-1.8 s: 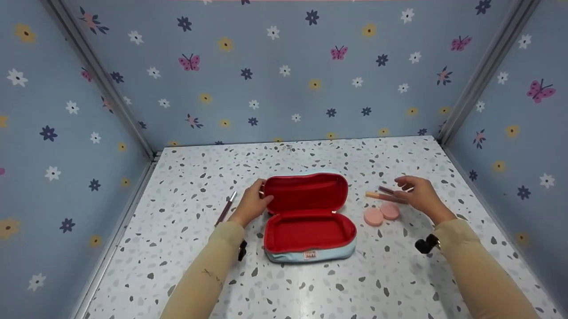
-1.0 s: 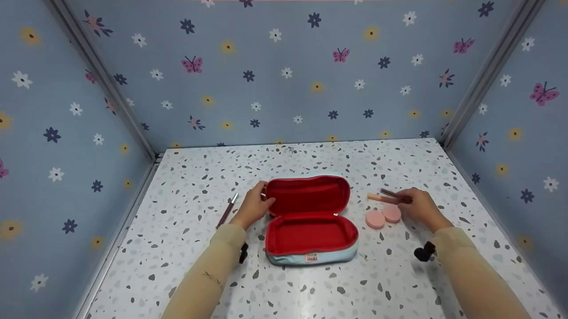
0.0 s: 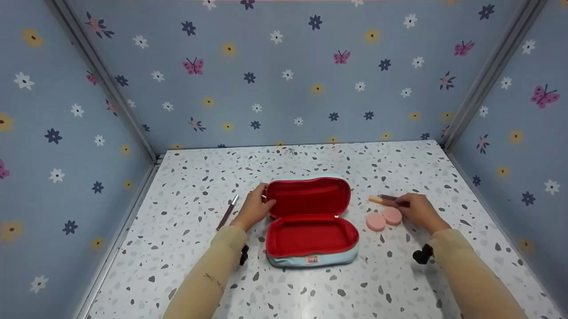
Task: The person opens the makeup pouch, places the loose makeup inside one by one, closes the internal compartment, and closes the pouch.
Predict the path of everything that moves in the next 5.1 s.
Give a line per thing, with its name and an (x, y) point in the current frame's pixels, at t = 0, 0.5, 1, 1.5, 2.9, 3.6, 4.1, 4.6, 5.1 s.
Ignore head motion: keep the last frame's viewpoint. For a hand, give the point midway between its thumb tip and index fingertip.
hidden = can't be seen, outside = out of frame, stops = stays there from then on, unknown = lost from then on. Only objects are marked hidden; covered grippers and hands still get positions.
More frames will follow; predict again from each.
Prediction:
pink makeup stick with peach cap: (390, 203) (390, 199) (389, 196) (385, 191) (362, 187) (351, 188) (346, 185) (340, 180) (335, 180)
right hand: (389, 201) (390, 197) (390, 194) (383, 191) (363, 187) (352, 187) (345, 183) (339, 177) (334, 174)

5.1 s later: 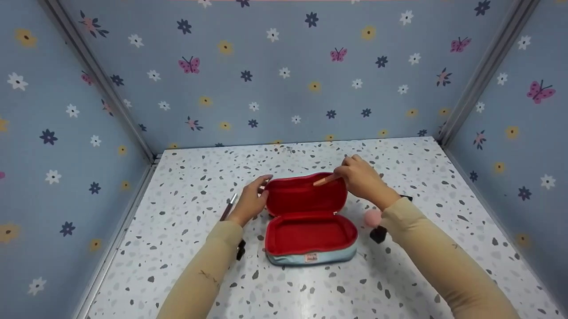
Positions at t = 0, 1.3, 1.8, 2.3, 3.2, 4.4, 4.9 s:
pink makeup stick with peach cap: (333, 177) (313, 189) (308, 191) (305, 199) (306, 203) stops
right hand: (332, 172) (315, 180) (313, 182) (308, 188) (309, 187) (326, 180) (337, 179)

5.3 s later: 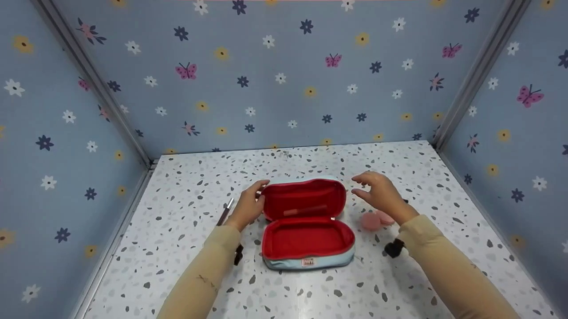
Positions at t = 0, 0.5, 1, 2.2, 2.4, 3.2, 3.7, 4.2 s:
right hand: (346, 182) (360, 179) (370, 183) (386, 193) (387, 193) (388, 198) stops

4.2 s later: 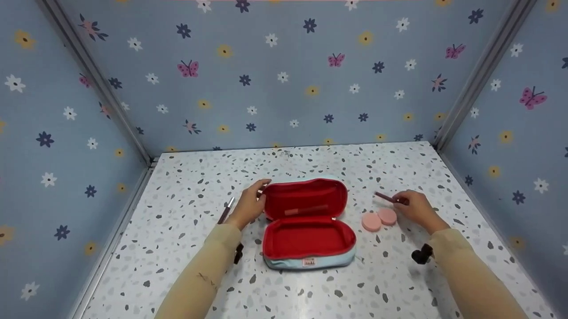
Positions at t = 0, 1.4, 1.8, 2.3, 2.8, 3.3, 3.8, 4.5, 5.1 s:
dark red lip pencil with black cap: (390, 198) (376, 196) (371, 194) (362, 191) (353, 191) (345, 190) (338, 189) (332, 187) (326, 187)
right hand: (386, 198) (373, 195) (368, 193) (360, 191) (351, 190) (343, 190) (335, 187) (329, 184) (323, 182)

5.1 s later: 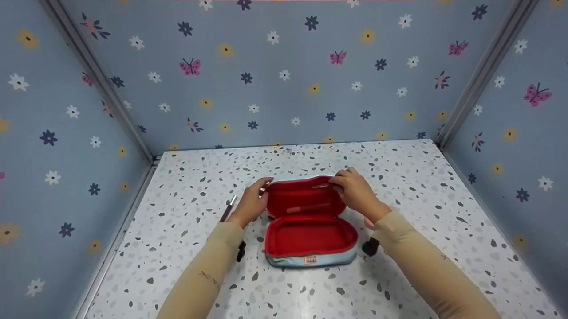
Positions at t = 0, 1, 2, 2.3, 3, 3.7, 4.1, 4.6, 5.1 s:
dark red lip pencil with black cap: (328, 184) (314, 193) (310, 201) (310, 202) (314, 208) stops
right hand: (325, 180) (310, 185) (304, 191) (304, 191) (320, 180) (337, 177) (337, 179) (334, 180) (332, 180)

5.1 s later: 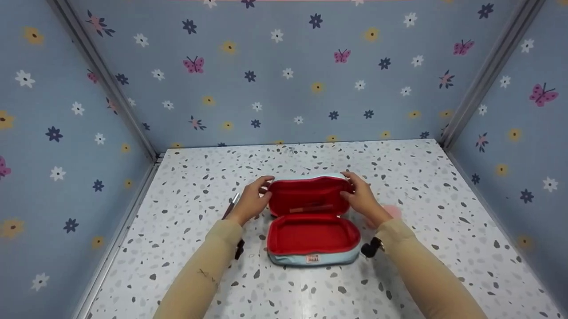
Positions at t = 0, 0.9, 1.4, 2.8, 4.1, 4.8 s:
brown makeup pencil with silver cap: (228, 210) (228, 210) (228, 210) (230, 208) (245, 189) (259, 185)
left hand: (267, 180) (240, 186) (232, 198) (223, 210) (237, 187) (252, 183)

